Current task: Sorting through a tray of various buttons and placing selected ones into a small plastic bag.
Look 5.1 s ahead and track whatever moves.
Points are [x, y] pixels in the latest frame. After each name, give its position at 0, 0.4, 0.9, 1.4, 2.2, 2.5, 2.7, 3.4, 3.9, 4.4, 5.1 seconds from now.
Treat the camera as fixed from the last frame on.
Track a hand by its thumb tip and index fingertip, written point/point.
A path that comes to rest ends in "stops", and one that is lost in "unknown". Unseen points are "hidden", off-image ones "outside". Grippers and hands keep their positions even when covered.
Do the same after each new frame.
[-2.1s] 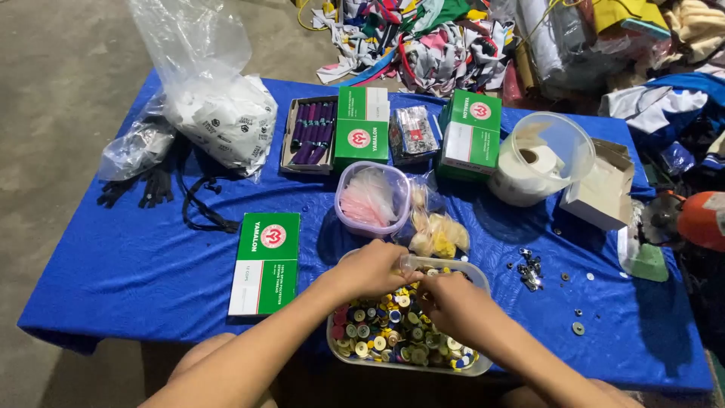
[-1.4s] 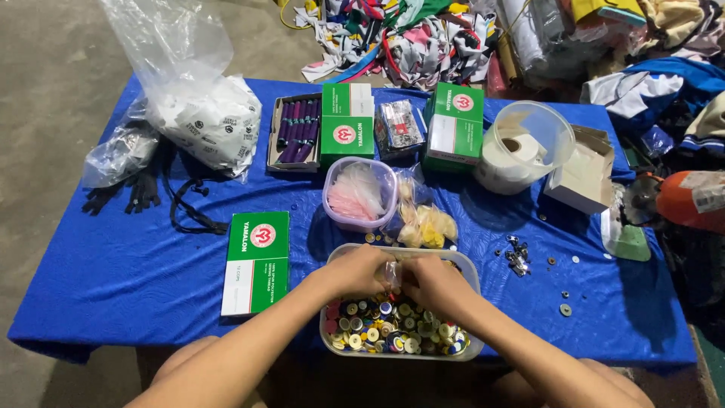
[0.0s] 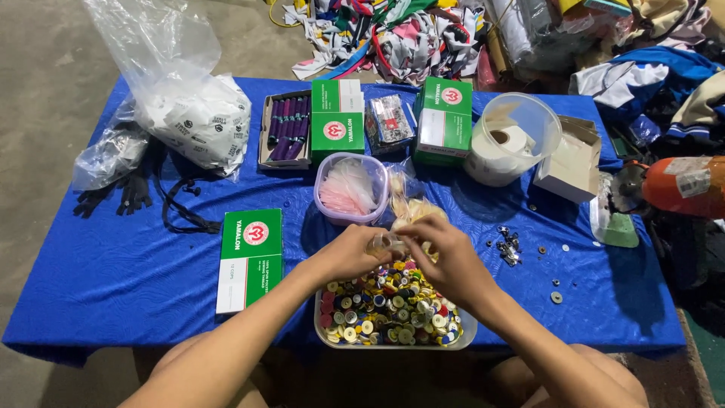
small clear plastic bag: [385, 244] [393, 263] [391, 262] [391, 261] [393, 262] [394, 261] [393, 260] [389, 252] [386, 248] [390, 257] [390, 256]
left hand: [398, 261]/[394, 256] [407, 275]/[401, 265] [405, 279]/[401, 264] [404, 277]/[398, 264] [405, 280]/[398, 266] [403, 278]/[398, 263] [403, 278]/[399, 261] [403, 272]/[397, 264] [401, 268]/[397, 260] [402, 275]/[401, 263] [399, 275]/[395, 266]
right hand: [406, 240]/[397, 233] [409, 271]/[414, 272] [424, 272]/[421, 274] [433, 275]/[434, 276] [429, 275]/[418, 272] [421, 278]/[420, 276] [418, 283]/[415, 282] [407, 266]/[401, 263] [409, 265]/[401, 262] [409, 255]/[400, 247] [408, 258]/[392, 246]

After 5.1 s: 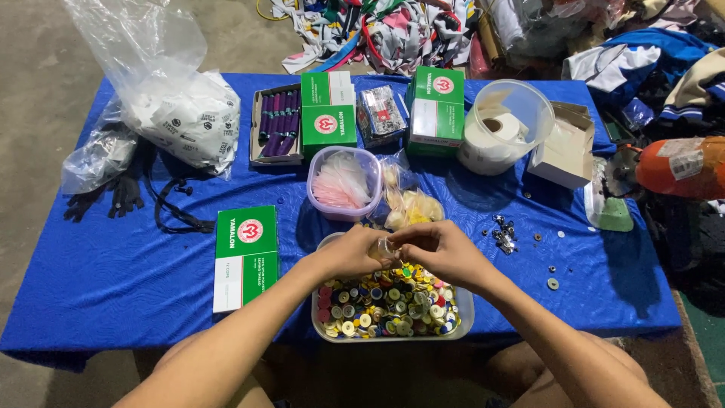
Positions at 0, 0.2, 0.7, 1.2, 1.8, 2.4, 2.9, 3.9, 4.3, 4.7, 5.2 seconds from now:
small clear plastic bag: [385, 248] [384, 249] [383, 242] [383, 254] [386, 257] [383, 244] [380, 236] [376, 226] [374, 224] [387, 243] [390, 244]
left hand: [394, 267]/[390, 258] [394, 265]/[390, 257] [389, 246]/[382, 254] [392, 270]/[386, 258] [395, 274]/[389, 256] [393, 263]/[392, 241] [395, 248]/[395, 239] [392, 237]/[394, 224] [389, 235]/[389, 223] [390, 263]/[397, 249] [396, 263]/[396, 251]
right hand: [402, 250]/[386, 238] [412, 245]/[390, 233] [416, 249]/[412, 250] [416, 258]/[413, 257] [406, 273]/[405, 268] [394, 265]/[390, 261] [393, 250]/[388, 239] [405, 237]/[398, 229] [408, 229]/[404, 221] [405, 242]/[395, 232] [407, 242]/[393, 234]

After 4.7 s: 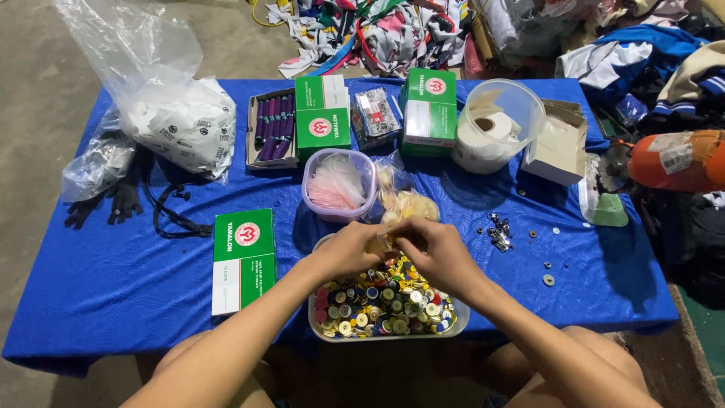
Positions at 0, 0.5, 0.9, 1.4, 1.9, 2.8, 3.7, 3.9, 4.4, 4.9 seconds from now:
small clear plastic bag: [381, 243] [384, 243] [383, 241] [367, 237] [362, 254] [366, 241] [372, 248] [377, 248] [385, 248] [383, 268]
small yellow button: hidden hidden hidden hidden hidden [387, 254] [396, 240] [401, 235] hidden hidden
left hand: [384, 262]/[391, 248] [390, 262]/[390, 251] [394, 257]/[389, 250] [367, 253]/[370, 246] [359, 268]/[353, 260] [379, 258]/[370, 253] [381, 265]/[376, 256] [382, 267]/[377, 258] [387, 274]/[384, 264] [381, 283]/[379, 266]
right hand: [397, 241]/[388, 232] [399, 241]/[385, 233] [404, 238]/[392, 231] [398, 268]/[397, 266] [407, 261]/[402, 252] [382, 270]/[378, 264] [397, 243]/[388, 248] [400, 241]/[391, 248] [402, 242]/[388, 237] [408, 277]/[402, 270]

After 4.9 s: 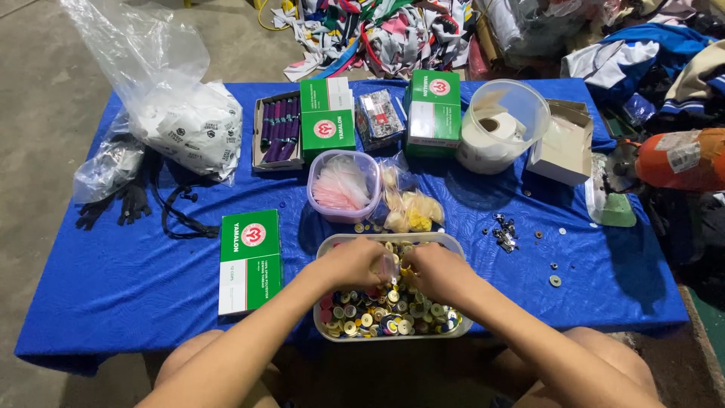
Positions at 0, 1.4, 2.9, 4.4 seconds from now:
small clear plastic bag: [387, 267] [378, 263] [375, 230] [378, 256]
left hand: [386, 282]/[384, 266] [376, 275]/[378, 261] [389, 248]/[390, 227] [376, 268]/[378, 258]
right hand: [412, 277]/[406, 270] [397, 281]/[394, 282] [393, 243]/[389, 241] [397, 286]/[398, 287]

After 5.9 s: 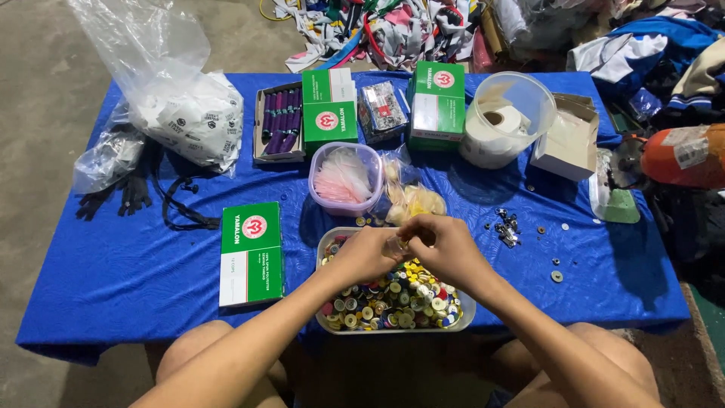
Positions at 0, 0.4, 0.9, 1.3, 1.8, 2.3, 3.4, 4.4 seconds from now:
left hand: [403, 262]/[399, 258] [400, 272]/[389, 265] [400, 249]/[395, 250] [402, 237]/[395, 241] [400, 254]/[393, 246] [398, 256]/[392, 248] [396, 251]/[400, 235] [399, 255]/[403, 244]
right hand: [415, 241]/[397, 235] [405, 254]/[389, 233] [408, 235]/[401, 222] [415, 283]/[414, 275] [414, 281]/[420, 277] [410, 261]/[405, 259] [406, 233]/[400, 217] [401, 241]/[394, 237]

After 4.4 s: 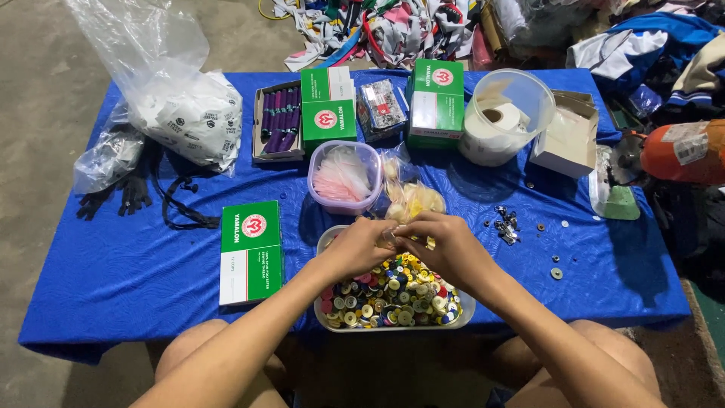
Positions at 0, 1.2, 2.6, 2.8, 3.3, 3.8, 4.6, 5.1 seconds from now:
small clear plastic bag: [390, 237] [387, 253] [388, 239] [386, 238] [387, 230] [383, 228] [377, 254] [375, 242]
left hand: [398, 252]/[402, 242] [393, 267]/[391, 247] [398, 252]/[408, 235] [388, 251]/[404, 233] [399, 247]/[404, 233] [398, 243]/[398, 231] [387, 262]/[376, 267] [400, 243]/[389, 256]
right hand: [400, 239]/[393, 234] [411, 256]/[412, 254] [401, 242]/[385, 230] [397, 242]/[383, 228] [403, 224]/[401, 204] [404, 228]/[403, 212] [410, 264]/[408, 275] [404, 260]/[391, 263]

